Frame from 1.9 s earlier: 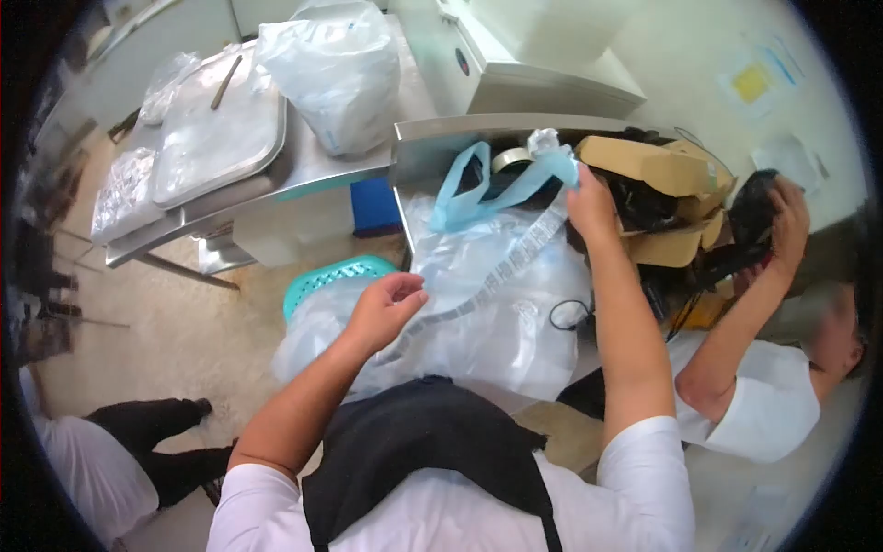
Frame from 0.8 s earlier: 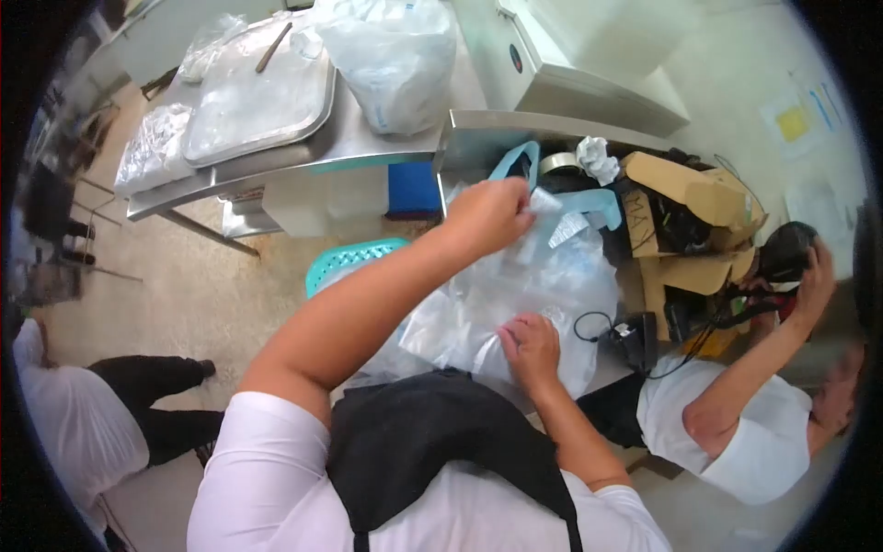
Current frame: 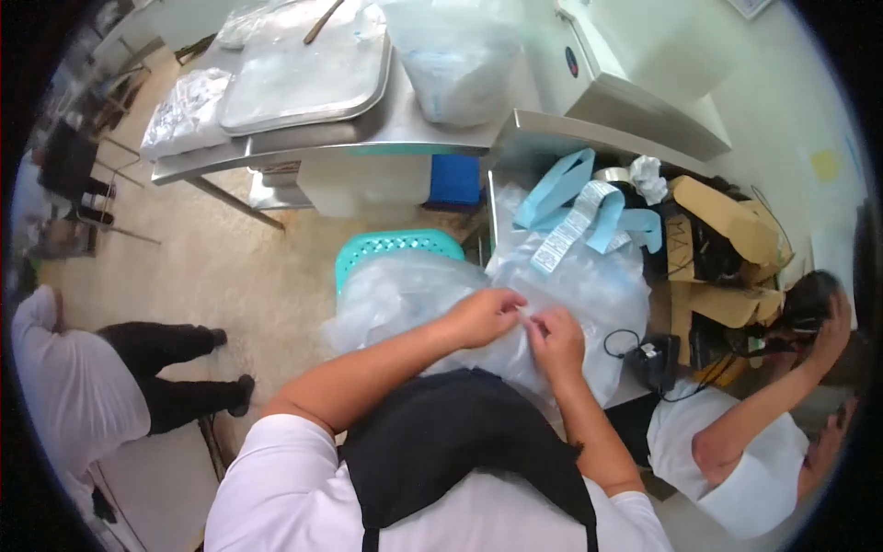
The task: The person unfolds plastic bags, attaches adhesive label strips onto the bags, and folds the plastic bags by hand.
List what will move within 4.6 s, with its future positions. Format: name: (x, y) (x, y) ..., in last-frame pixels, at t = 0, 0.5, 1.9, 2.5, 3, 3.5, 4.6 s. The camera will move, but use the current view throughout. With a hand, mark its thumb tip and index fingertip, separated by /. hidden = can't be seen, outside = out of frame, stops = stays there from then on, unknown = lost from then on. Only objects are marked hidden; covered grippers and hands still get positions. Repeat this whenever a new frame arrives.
label strip with blue backing: (585, 207) (585, 207) (585, 207) (553, 280) (558, 229) stops
translucent plastic bag with blue print: (521, 328) (512, 325) (622, 386) (525, 302) (397, 343) (358, 337) (374, 330)
left hand: (515, 314)/(518, 303) (495, 298)/(496, 285) (604, 369)/(619, 312) (373, 326)/(341, 262) (360, 334)/(369, 337) (330, 329)/(342, 325) (321, 341)/(290, 312)
right hand: (530, 326)/(536, 322) (524, 319)/(530, 318) (711, 328)/(664, 331) (590, 273)/(594, 243) (414, 330)/(406, 330) (366, 318)/(367, 293) (418, 351)/(416, 338)

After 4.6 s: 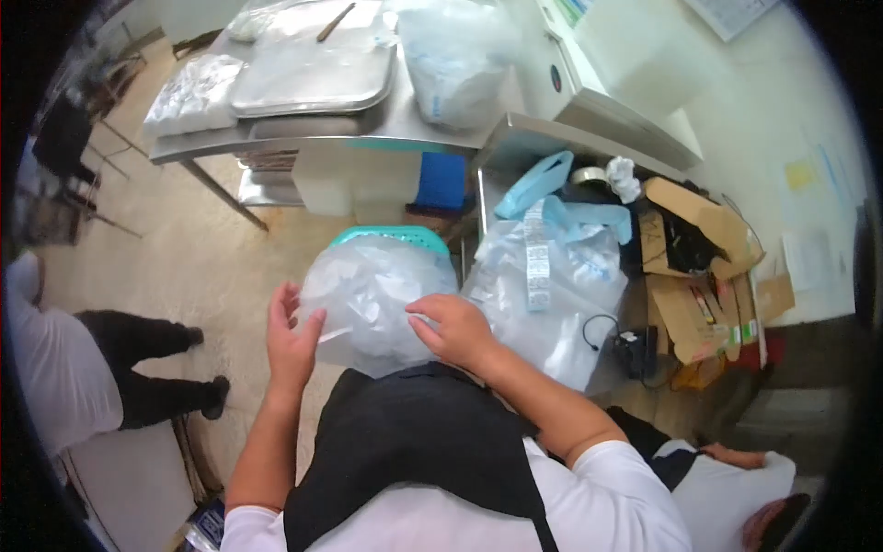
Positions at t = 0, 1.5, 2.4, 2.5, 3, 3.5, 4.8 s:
label strip with blue backing: (544, 218) (590, 253) (541, 262) (544, 262) (565, 273) (455, 293) (463, 301)
translucent plastic bag with blue print: (373, 304) (348, 311) stops
left hand: (319, 313)/(288, 286) (417, 345)/(441, 333) (498, 423)/(526, 404) (484, 427)/(512, 407) (480, 405)/(492, 399) (430, 269)/(468, 278) (450, 287)/(457, 293)
right hand: (416, 323)/(413, 312) (540, 320)/(555, 310) (531, 278)/(505, 282) (536, 271)/(512, 271) (530, 324)/(501, 291) (440, 393)/(427, 382) (484, 321)/(483, 302)

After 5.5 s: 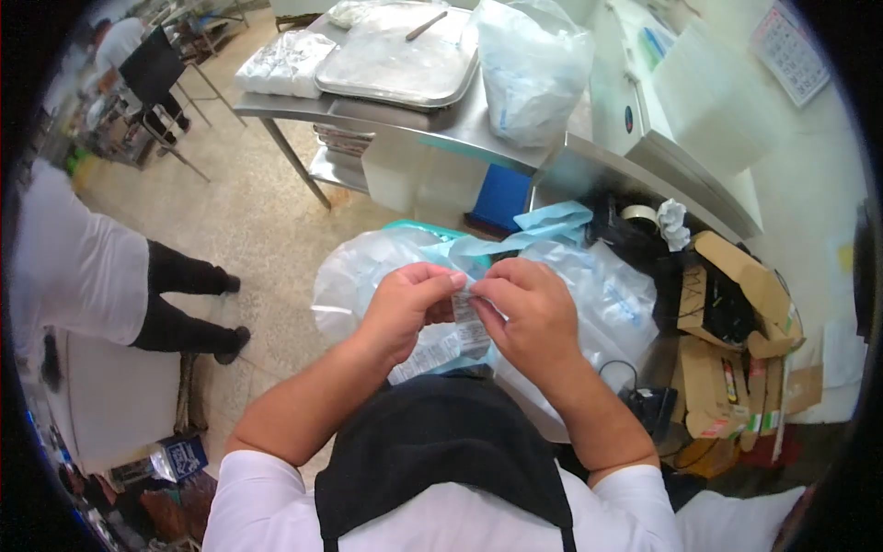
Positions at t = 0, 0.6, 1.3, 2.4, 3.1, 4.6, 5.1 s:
label strip with blue backing: (462, 283) (468, 282) (465, 270) (466, 280) (466, 280) (501, 304) (684, 241)
small white adhesive label: hidden (466, 302) (475, 296) (581, 350) (580, 357) hidden hidden
left hand: (458, 276)/(455, 281) (461, 271)/(459, 279) (464, 272)/(456, 279) (444, 261)/(448, 269) (446, 264)/(447, 274) (480, 329)/(473, 297) (466, 339)/(459, 328)
right hand: (483, 305)/(485, 293) (481, 300)/(487, 294) (487, 295)/(483, 274) (596, 365)/(593, 357) (580, 358)/(583, 358) (486, 327)/(477, 307) (777, 193)/(765, 178)

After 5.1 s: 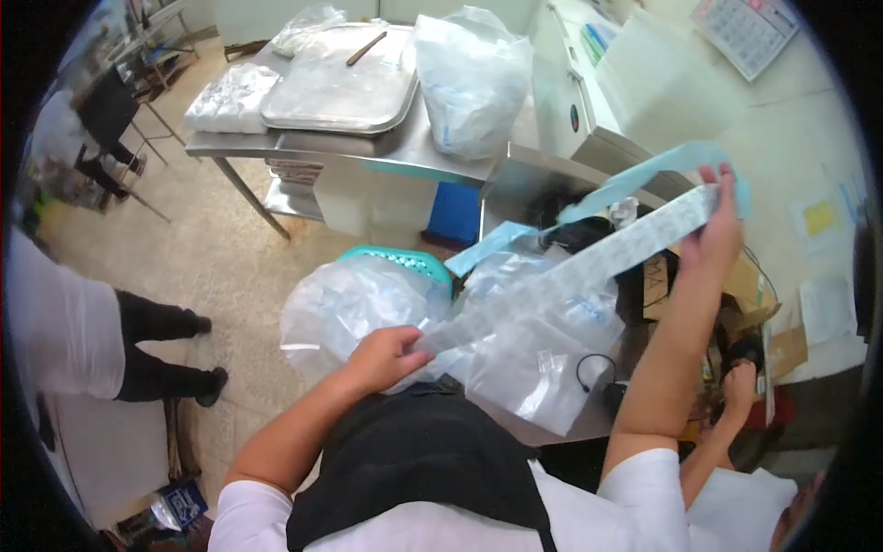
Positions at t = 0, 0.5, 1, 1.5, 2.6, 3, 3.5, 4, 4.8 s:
label strip with blue backing: (635, 237) (577, 233) (576, 242) (563, 242) stops
translucent plastic bag with blue print: (541, 352) (541, 352) (541, 352) (493, 332) (509, 330) (503, 335) (498, 331) (501, 334) (669, 277)
left hand: (431, 359)/(423, 350) (563, 283)/(559, 259) (465, 304)/(452, 285) (476, 303)/(471, 301) (491, 299)/(509, 316) (493, 318)/(501, 325) (480, 309)/(479, 305) (495, 321)/(485, 324) (481, 343)/(479, 337)
right hand: (729, 176)/(716, 162) (549, 291)/(558, 227) (644, 244)/(660, 226) (514, 318)/(518, 306) (494, 321)/(499, 310) (513, 320)/(516, 319) (522, 324)/(523, 323) (525, 320)/(526, 321) (786, 240)/(772, 222)

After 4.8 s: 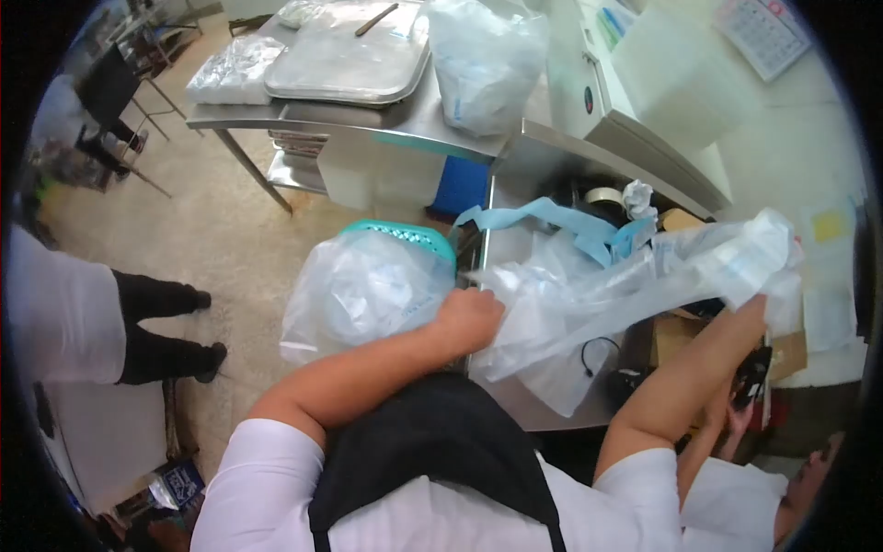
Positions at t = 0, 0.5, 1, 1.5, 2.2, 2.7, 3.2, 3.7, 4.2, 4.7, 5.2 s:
translucent plastic bag with blue print: (690, 269) (803, 245) (664, 245) (555, 251) (408, 318) (401, 347) (388, 341) stops
translucent plastic bag: (538, 317) (576, 307) (549, 344) (543, 306) stops
left hand: (487, 324)/(484, 318) (491, 325)/(490, 322) (513, 306)/(521, 302) (453, 317)/(454, 307) (364, 322)/(374, 297) (361, 337)/(383, 334) (381, 321)/(386, 302) (381, 319)/(390, 316) (380, 307)/(385, 307) (382, 324)/(385, 324) (392, 320)/(388, 310)

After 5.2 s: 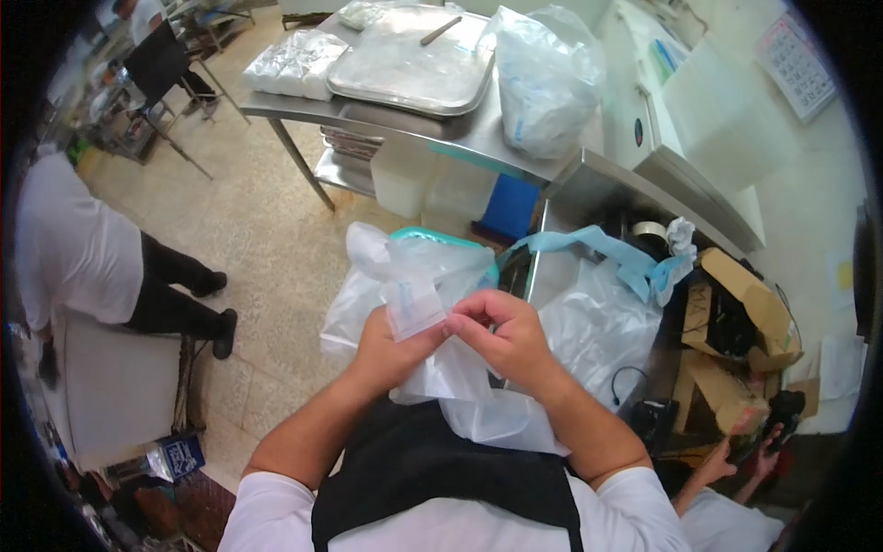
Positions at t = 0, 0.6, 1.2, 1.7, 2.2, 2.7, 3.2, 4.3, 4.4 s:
translucent plastic bag with blue print: (436, 353) (438, 351) (443, 365) (492, 306) (408, 345) (426, 329) (408, 330) (401, 306) (414, 297)
left hand: (452, 329)/(447, 319) (454, 352)/(451, 331) (445, 356)/(447, 346) (355, 384)/(365, 368) (352, 336)/(336, 328) (385, 356)/(388, 350) (344, 346)/(341, 345) (310, 246)/(310, 216) (307, 244)/(311, 216)
right hand: (456, 322)/(455, 318) (455, 324)/(454, 327) (438, 325)/(422, 317) (569, 219)/(543, 212) (423, 341)/(422, 346) (408, 336)/(411, 323) (459, 338)/(463, 316) (492, 306)/(492, 305) (518, 284)/(518, 283)

